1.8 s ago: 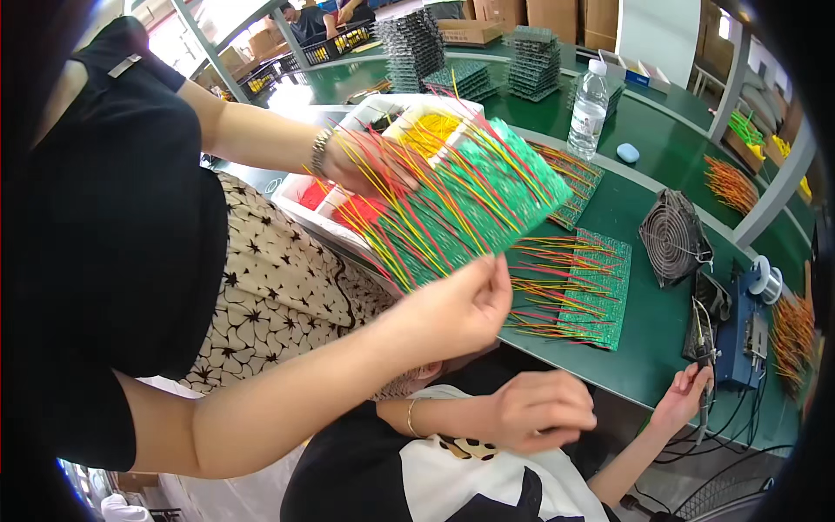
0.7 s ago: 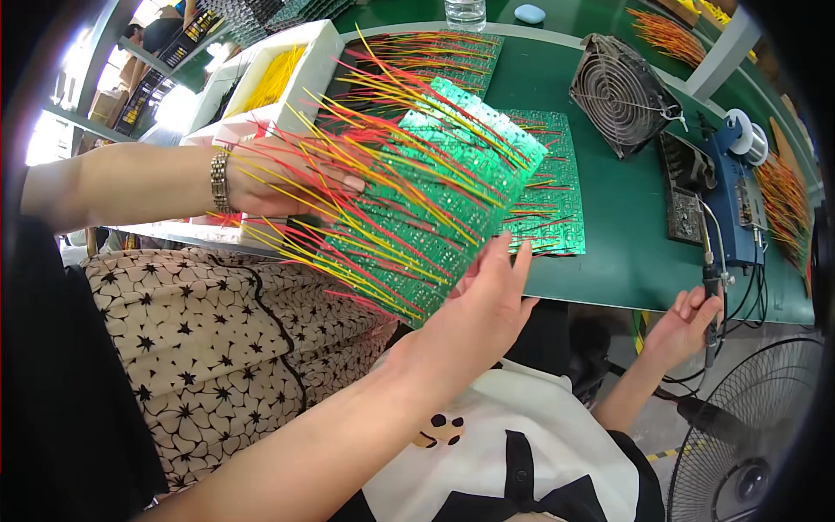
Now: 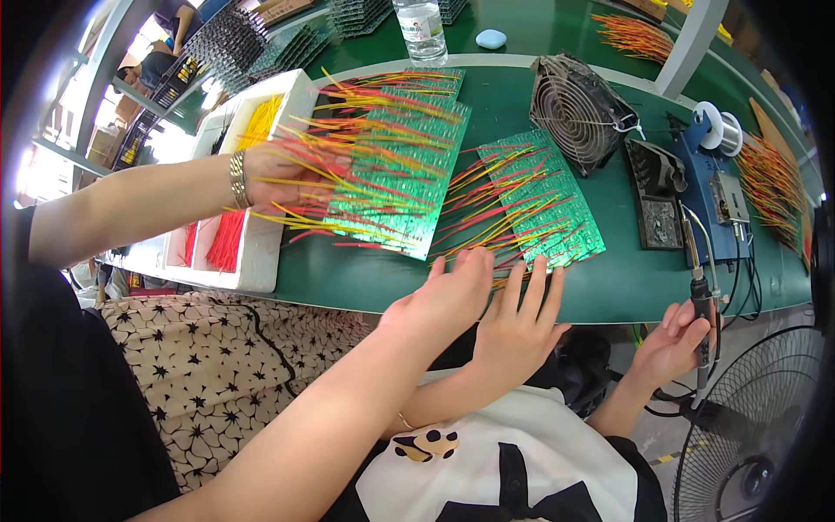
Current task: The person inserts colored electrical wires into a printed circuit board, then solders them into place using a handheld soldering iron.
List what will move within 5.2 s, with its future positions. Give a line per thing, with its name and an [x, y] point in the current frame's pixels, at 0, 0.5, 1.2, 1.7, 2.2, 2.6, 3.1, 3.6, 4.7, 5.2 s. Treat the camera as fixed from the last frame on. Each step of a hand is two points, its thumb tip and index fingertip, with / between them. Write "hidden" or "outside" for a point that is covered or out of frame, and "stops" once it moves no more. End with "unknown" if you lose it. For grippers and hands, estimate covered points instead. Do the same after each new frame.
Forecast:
soldering iron with solder feed tube: [701, 295] [718, 311] [705, 292] [615, 272] [593, 270] stops
green circuit board with colored wires: [541, 200] [570, 233] [257, 191] stops
green circuit board with colored wires: [404, 176] [404, 176] [404, 176] [464, 248] stops
left hand: [558, 322]/[557, 268] [509, 231]/[524, 241] [466, 357]/[483, 356] [488, 317]/[481, 272] [485, 299]/[482, 252] [480, 301]/[487, 281] [489, 291]/[485, 253] [490, 291]/[489, 255] unknown
right hand: [707, 324]/[701, 304] [720, 349]/[717, 325] [708, 320]/[708, 300] [652, 276]/[633, 266] [625, 263]/[613, 267] stops

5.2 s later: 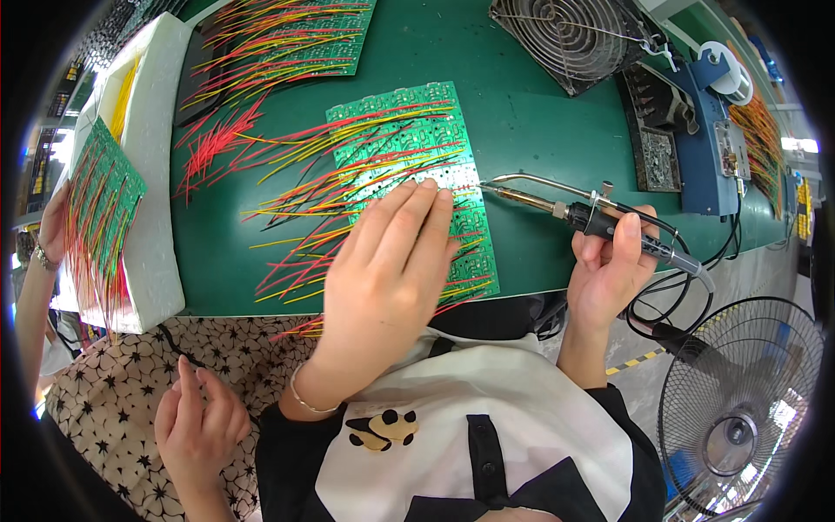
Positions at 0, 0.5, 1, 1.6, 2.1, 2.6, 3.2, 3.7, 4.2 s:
soldering iron with solder feed tube: [588, 219] [591, 218] [593, 220] [583, 221] [584, 222] [596, 221] [593, 222] [713, 262] [706, 273]
left hand: [440, 241]/[445, 196] [421, 193]/[422, 190] [424, 189]/[429, 201] [425, 203]/[443, 192] [428, 208]/[444, 194] [426, 209]/[442, 194] [426, 208]/[441, 196] [426, 213]/[441, 194] [281, 347]/[297, 332]
right hand: [632, 216]/[617, 224] [634, 218]/[618, 226] [630, 220]/[615, 228] [623, 219]/[613, 230] [622, 221]/[614, 230] [639, 219]/[622, 230] [637, 217]/[620, 227] [720, 281]/[717, 277] [710, 283]/[704, 280]

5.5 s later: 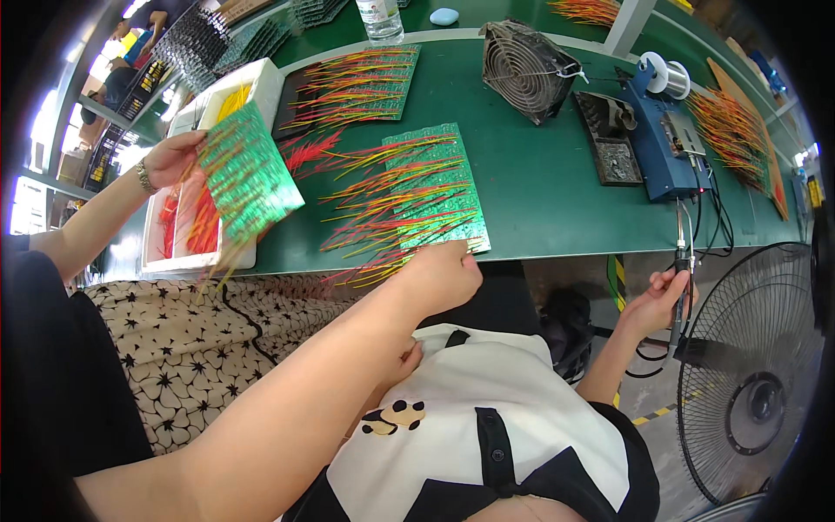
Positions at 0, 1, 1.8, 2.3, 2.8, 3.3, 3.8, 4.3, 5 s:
soldering iron with solder feed tube: [682, 265] [650, 227] [635, 193] [619, 180] [618, 179] [613, 178] [625, 193] [617, 186] [551, 170]
green circuit board with colored wires: [434, 193] [434, 193] [454, 202] stops
bunch of yellow wires: hidden hidden hidden hidden hidden [245, 111] [210, 86] [296, 63] [425, 129]
left hand: [473, 267]/[469, 263] [442, 325]/[433, 332] [467, 275]/[461, 224] [332, 521]/outside [204, 103]/[208, 96] [247, 107]/[239, 110] [214, 93]/[219, 89] [313, 68]/[315, 75] [438, 149]/[435, 149]
right hand: [687, 273]/[680, 278] [647, 237]/[653, 235] [638, 204]/[641, 200] [624, 190]/[623, 186] [622, 189]/[621, 189] [615, 188]/[616, 189] [621, 195]/[622, 194] [615, 186]/[620, 185] [554, 180]/[561, 171]

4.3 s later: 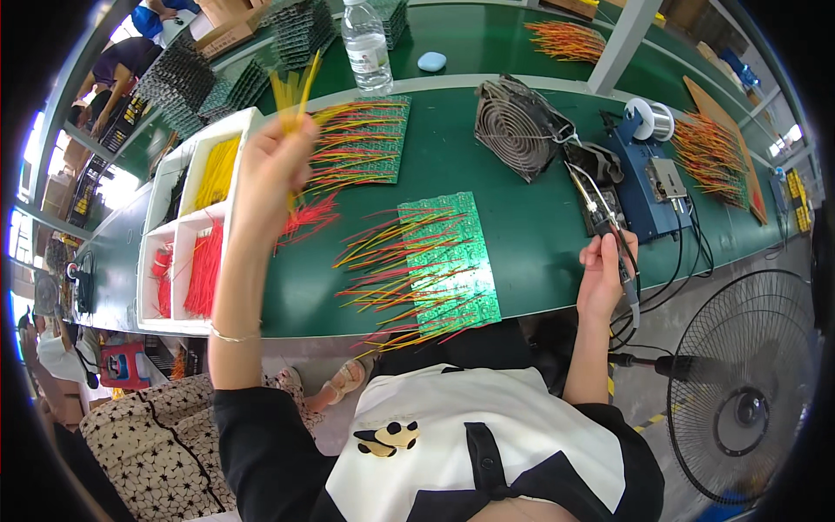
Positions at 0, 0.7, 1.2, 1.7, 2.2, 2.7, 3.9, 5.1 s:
soldering iron with solder feed tube: [611, 235] [547, 227] [532, 244] [542, 247] [552, 233] [541, 241] [537, 245] [535, 249]
bunch of yellow wires: [294, 115] [419, 191] [434, 220] [429, 204] [434, 207] [431, 220] [435, 224] [436, 231]
left hand: [311, 122]/[312, 130] [433, 212]/[429, 212] [431, 224]/[434, 213] [429, 212]/[430, 198] [432, 209]/[435, 200] [429, 223]/[433, 213] [428, 225]/[436, 216] [425, 233]/[437, 219]
right hand: [608, 236]/[612, 234] [551, 237]/[556, 228] [542, 245]/[552, 251] [563, 241]/[568, 260] [550, 247]/[563, 234] [554, 244]/[555, 245] [547, 247]/[551, 250] [544, 253]/[553, 254]

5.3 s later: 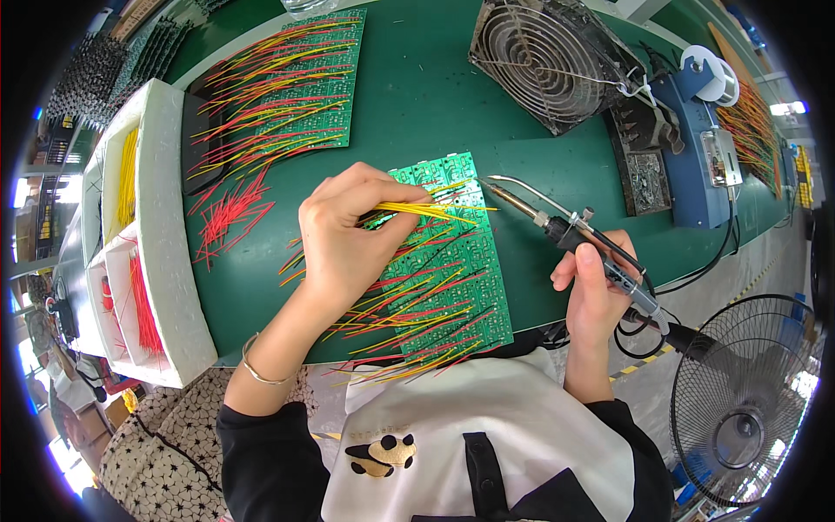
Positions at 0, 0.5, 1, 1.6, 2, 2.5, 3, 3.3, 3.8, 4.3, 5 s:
soldering iron with solder feed tube: [566, 235] [566, 235] [582, 228] [600, 239] [582, 256] [573, 268] [572, 266] [569, 267] [567, 268] [572, 269] [601, 254]
bunch of yellow wires: [417, 209] [419, 209] [411, 188] [351, 210] [422, 234] [433, 240] [432, 243] [433, 242] [433, 242] [435, 242] [396, 225]
left hand: [401, 210]/[418, 192] [401, 210]/[418, 192] [401, 194]/[404, 182] [377, 238]/[372, 224] [421, 241]/[415, 227] [426, 249]/[430, 236] [423, 250]/[427, 236] [422, 250]/[426, 235] [420, 248]/[425, 233] [424, 250]/[427, 238] [381, 239]/[387, 226]
right hand: [579, 246]/[586, 244] [581, 245]/[587, 244] [602, 240]/[598, 237] [617, 251]/[612, 246] [598, 266]/[600, 266] [589, 279]/[593, 276] [590, 279]/[593, 275] [587, 280]/[591, 276] [584, 285]/[589, 276] [592, 287]/[594, 275] [616, 279]/[618, 265]

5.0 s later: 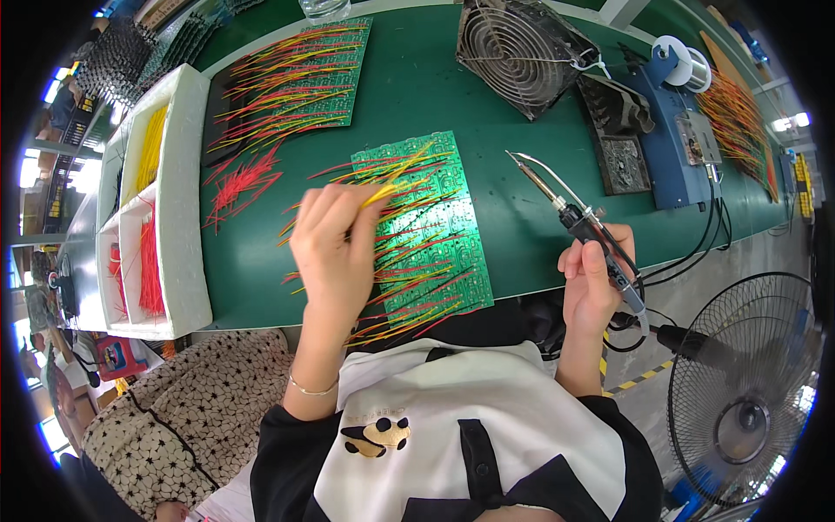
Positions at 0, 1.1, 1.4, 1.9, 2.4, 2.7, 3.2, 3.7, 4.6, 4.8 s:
soldering iron with solder feed tube: [578, 223] [555, 222] [549, 233] [550, 236] [553, 237] [553, 236] [552, 235] [557, 244] stops
bunch of yellow wires: [388, 191] [439, 186] [436, 183] [436, 194] [437, 196] [439, 195] [443, 209] [443, 225] [447, 228] [448, 230]
left hand: [374, 203]/[380, 191] [429, 197]/[424, 188] [431, 198]/[424, 189] [432, 203]/[426, 195] [431, 202]/[427, 197] [430, 203]/[427, 198] [424, 215]/[429, 204] [426, 221]/[431, 208] [419, 229]/[429, 209] [416, 234]/[428, 209]
right hand: [593, 243]/[596, 235] [581, 225]/[579, 236] [568, 232]/[575, 243] [573, 238]/[577, 248] [579, 239]/[580, 247] unknown

